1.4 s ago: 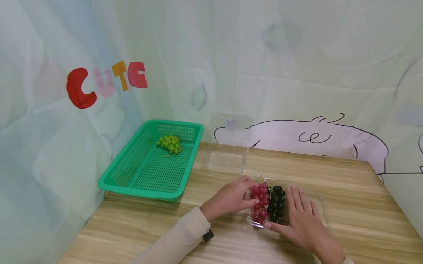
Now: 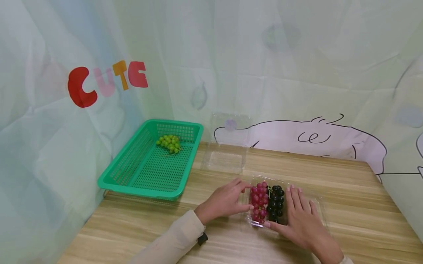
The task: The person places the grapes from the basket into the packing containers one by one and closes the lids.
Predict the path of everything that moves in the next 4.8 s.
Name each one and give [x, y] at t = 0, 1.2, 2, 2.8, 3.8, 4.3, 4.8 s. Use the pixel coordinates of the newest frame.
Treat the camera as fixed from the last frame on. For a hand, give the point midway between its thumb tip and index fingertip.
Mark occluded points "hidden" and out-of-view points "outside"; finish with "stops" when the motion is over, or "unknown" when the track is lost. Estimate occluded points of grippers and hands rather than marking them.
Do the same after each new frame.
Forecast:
left hand: [244, 196] [240, 196] [241, 212] stops

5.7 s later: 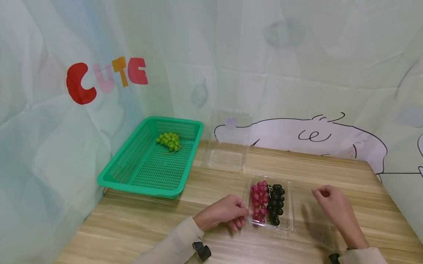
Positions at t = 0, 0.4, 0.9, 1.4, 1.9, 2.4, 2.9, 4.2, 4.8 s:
right hand: [303, 189] [307, 189] [306, 188] [303, 189] [307, 192] [310, 194] [318, 194] [328, 200] [326, 200]

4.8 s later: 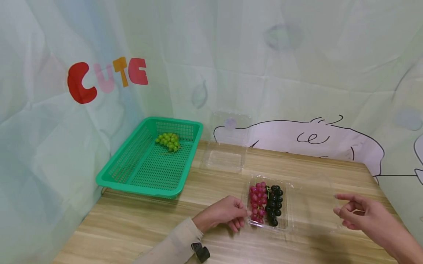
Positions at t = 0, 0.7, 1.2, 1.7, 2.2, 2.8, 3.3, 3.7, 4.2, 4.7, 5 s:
clear plastic clamshell container: [286, 205] [285, 204] [282, 203] [280, 203] [279, 202] [276, 202] [272, 201] [270, 201] stops
right hand: [324, 201] [314, 194] [306, 190] [299, 188] [297, 185] [292, 182] [284, 177] [279, 178] [272, 178] [267, 178] [265, 179]

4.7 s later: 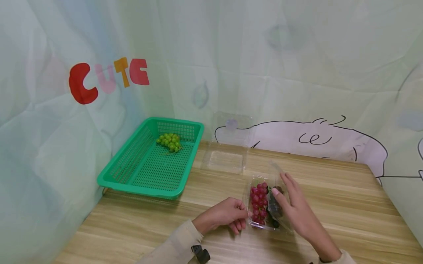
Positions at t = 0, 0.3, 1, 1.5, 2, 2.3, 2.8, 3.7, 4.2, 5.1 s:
right hand: [268, 179] [266, 180] [260, 182] [256, 184] [254, 186] [253, 186] unknown

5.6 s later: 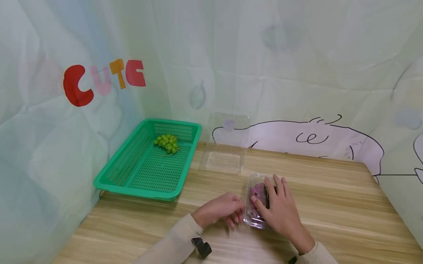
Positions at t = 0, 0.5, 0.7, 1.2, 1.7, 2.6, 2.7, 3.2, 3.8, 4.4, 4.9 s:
left hand: [236, 210] [238, 199] [238, 194] [238, 188] [238, 184] [240, 179] stops

